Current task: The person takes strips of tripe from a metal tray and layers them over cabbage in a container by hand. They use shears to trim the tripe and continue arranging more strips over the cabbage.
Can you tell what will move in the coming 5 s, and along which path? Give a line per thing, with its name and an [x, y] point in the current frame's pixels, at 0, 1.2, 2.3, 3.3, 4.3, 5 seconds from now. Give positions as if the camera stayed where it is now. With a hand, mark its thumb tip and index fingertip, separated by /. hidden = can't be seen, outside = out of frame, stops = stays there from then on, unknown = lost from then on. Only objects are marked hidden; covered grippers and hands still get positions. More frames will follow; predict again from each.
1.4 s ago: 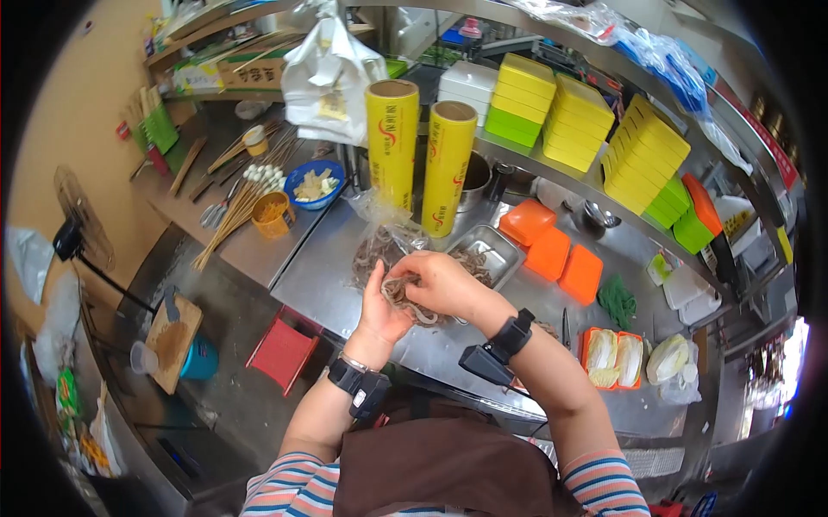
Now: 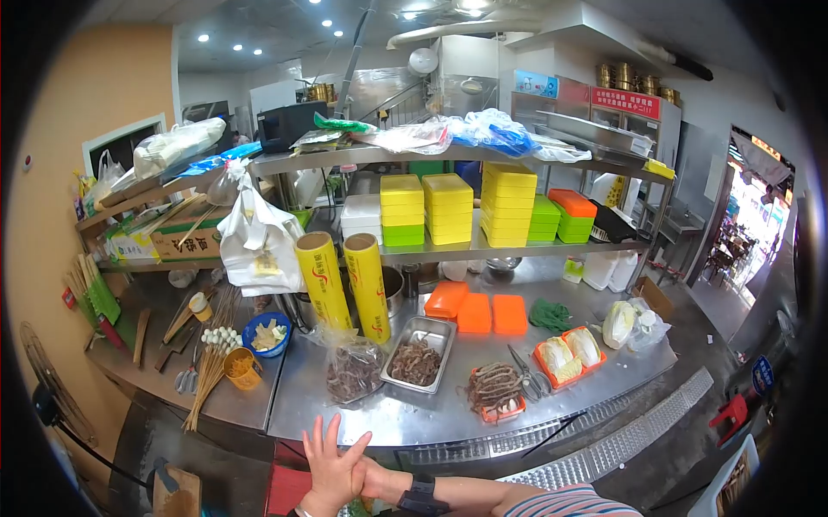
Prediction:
tangled handful of tripe: hidden [332, 465] [428, 386] [378, 299] [348, 339] [417, 413]
long tripe strip: hidden hidden hidden hidden [430, 334] [451, 358]
left hand: [367, 460]/[368, 439] [324, 447]/[336, 439] [451, 354]/[449, 348] [434, 252]/[437, 247] [374, 307]/[374, 300] [416, 396]/[408, 380]
right hand: [334, 452]/[317, 450] [337, 447]/[329, 458] [480, 353]/[468, 346] [443, 348]/[447, 319] [453, 346]/[446, 339] [464, 347]/[460, 345]

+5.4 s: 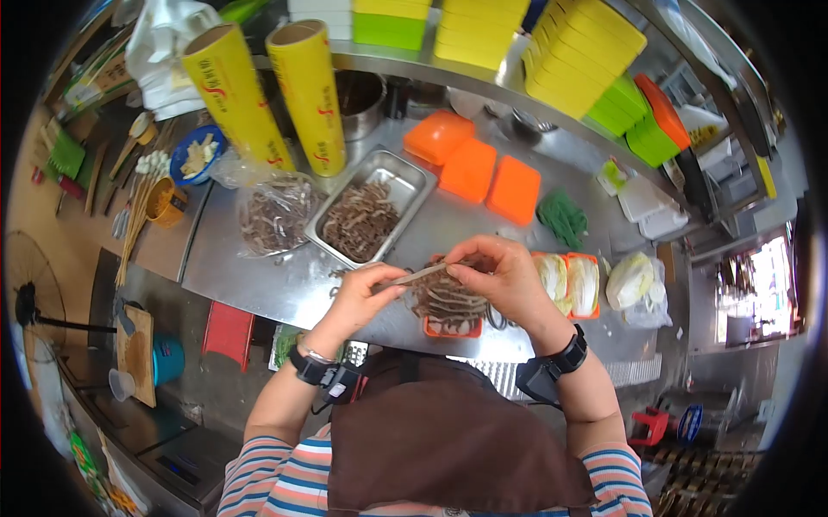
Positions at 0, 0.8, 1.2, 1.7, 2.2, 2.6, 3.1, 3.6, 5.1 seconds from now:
metal kitchen shears: [495, 311] [495, 311] [495, 311] [495, 311] [495, 311] [495, 311] [522, 278] [486, 355] [507, 289]
long tripe strip: [417, 274] [452, 329] [450, 321] [451, 322] [449, 323] [448, 322] [444, 321] [443, 323] [454, 321]
left hand: [402, 291]/[405, 277] [434, 325]/[438, 320] [432, 318]/[433, 312] [433, 318]/[434, 313] [432, 318]/[435, 313] [431, 318]/[432, 310] [419, 320]/[421, 307] [422, 322]/[420, 317] [427, 343]/[429, 330]
right hand: [452, 272]/[450, 264] [481, 327]/[483, 323] [480, 322]/[483, 319] [480, 320]/[481, 317] [479, 323]/[482, 322] [488, 322]/[491, 314] [513, 313]/[524, 289] [478, 377]/[466, 381] [469, 340]/[471, 339]

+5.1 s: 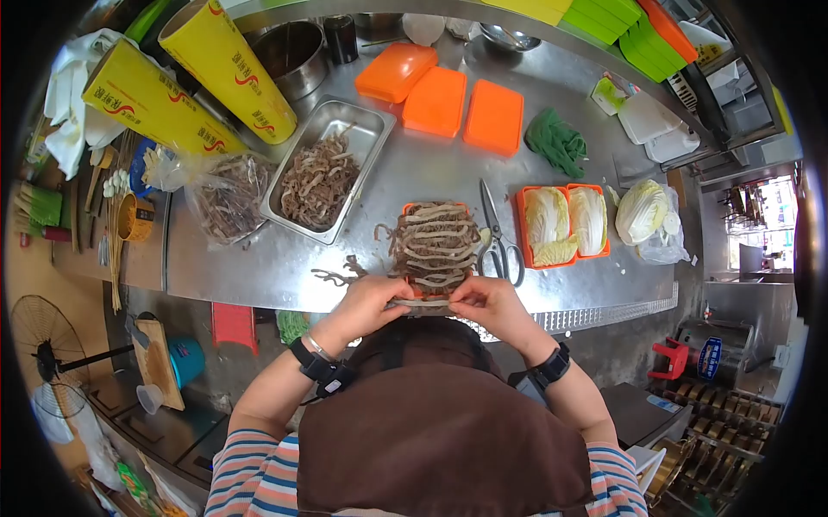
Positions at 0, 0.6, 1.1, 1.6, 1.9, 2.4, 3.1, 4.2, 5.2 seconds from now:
metal kitchen shears: [497, 238] [497, 238] [497, 238] [497, 238] [497, 238] [497, 238] [499, 241] [453, 334] [493, 226]
long tripe strip: [427, 304] [438, 299] [440, 311] [434, 283] [439, 288] [440, 287] [431, 292] [435, 292] [431, 298]
left hand: [408, 311]/[408, 297] [403, 299]/[409, 294] [406, 316]/[406, 307] [413, 289]/[411, 280] [413, 295]/[412, 287] [417, 291]/[413, 283] [404, 293]/[407, 279] [404, 294]/[402, 288] [396, 271]/[385, 258]
right hand: [453, 306]/[455, 303] [472, 301]/[476, 299] [472, 314]/[475, 311] [470, 288]/[474, 284] [469, 285]/[473, 284] [469, 282]/[473, 282] [506, 276]/[515, 250] [452, 342]/[440, 351] [396, 272]/[400, 262]

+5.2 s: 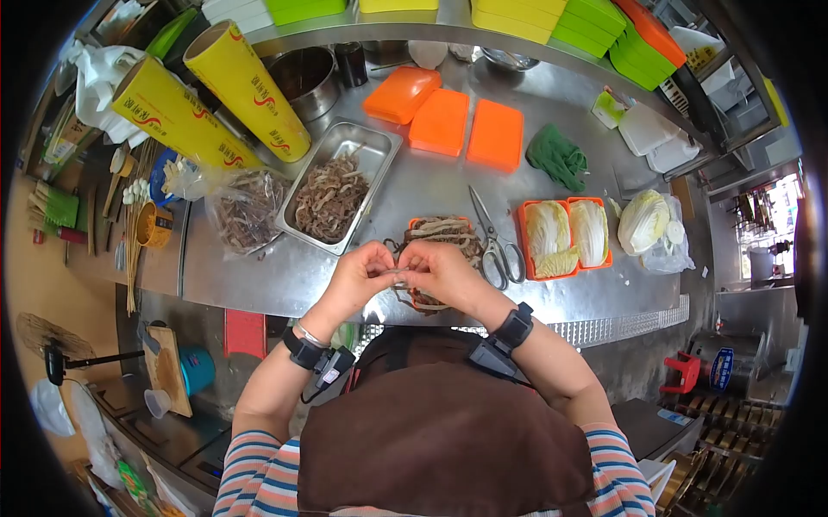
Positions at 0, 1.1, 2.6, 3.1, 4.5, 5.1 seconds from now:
metal kitchen shears: [493, 239] [493, 239] [500, 235] [494, 302] [486, 293] [511, 359]
short tripe strip: [395, 271] [441, 282] hidden hidden hidden hidden
left hand: [401, 279]/[390, 267] [415, 287]/[414, 273] [477, 273]/[480, 229] [464, 263]/[471, 233] [463, 261]/[473, 241] [462, 261]/[470, 243]
right hand: [400, 280]/[404, 270] [467, 286]/[472, 281] [505, 266]/[510, 245] [489, 319]/[494, 300] [482, 298]/[475, 287] [517, 371]/[504, 366]

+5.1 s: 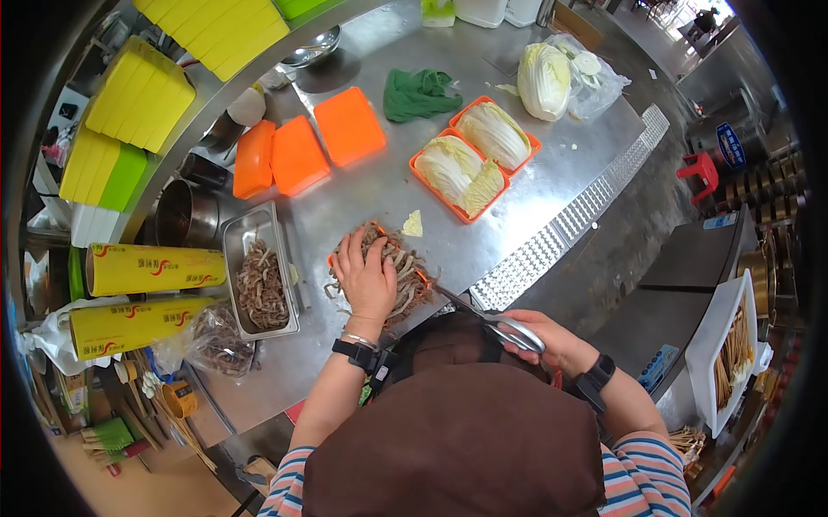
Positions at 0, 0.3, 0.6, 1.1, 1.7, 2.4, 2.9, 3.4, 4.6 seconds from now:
metal kitchen shears: [486, 319] [462, 300] [454, 296] [459, 302] [433, 278] [435, 293] [465, 302] [426, 277] [447, 297]
left hand: [387, 261]/[382, 241] [398, 267]/[394, 242] [400, 278]/[396, 252] stops
right hand: [506, 323]/[495, 323] [476, 302]/[472, 308] [462, 308]/[452, 296] [470, 314]/[463, 302] [441, 282]/[433, 278] [442, 304]/[437, 298] [474, 305]/[475, 312] [438, 290]/[432, 289] [453, 306]/[448, 294]

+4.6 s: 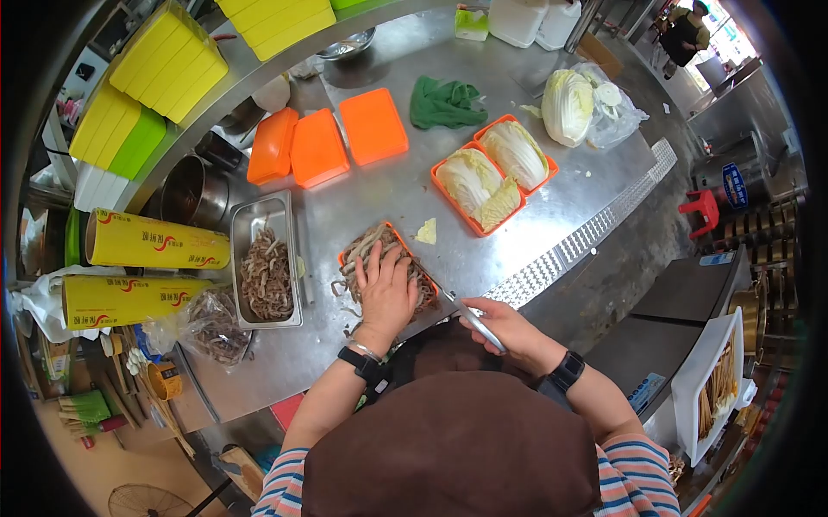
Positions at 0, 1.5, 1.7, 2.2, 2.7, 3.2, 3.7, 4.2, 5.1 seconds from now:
metal kitchen shears: [459, 306] [452, 277] [450, 273] [383, 316] [375, 320] [384, 330] [390, 338] [388, 337] [399, 346]
left hand: [411, 283]/[407, 260] [380, 278]/[368, 252] [329, 295]/[320, 273] [320, 265]/[331, 262] [329, 265]/[342, 265] [337, 271]/[351, 270] [342, 278]/[354, 277] [348, 274]/[358, 274] [348, 280]/[358, 281]
right hand: [464, 315]/[457, 304] [459, 294]/[452, 282] [464, 297]/[457, 278] [389, 337]/[388, 317] [374, 337]/[378, 318] [384, 347]/[390, 329] [394, 362]/[399, 344] [392, 361]/[396, 339] [404, 369]/[407, 350]

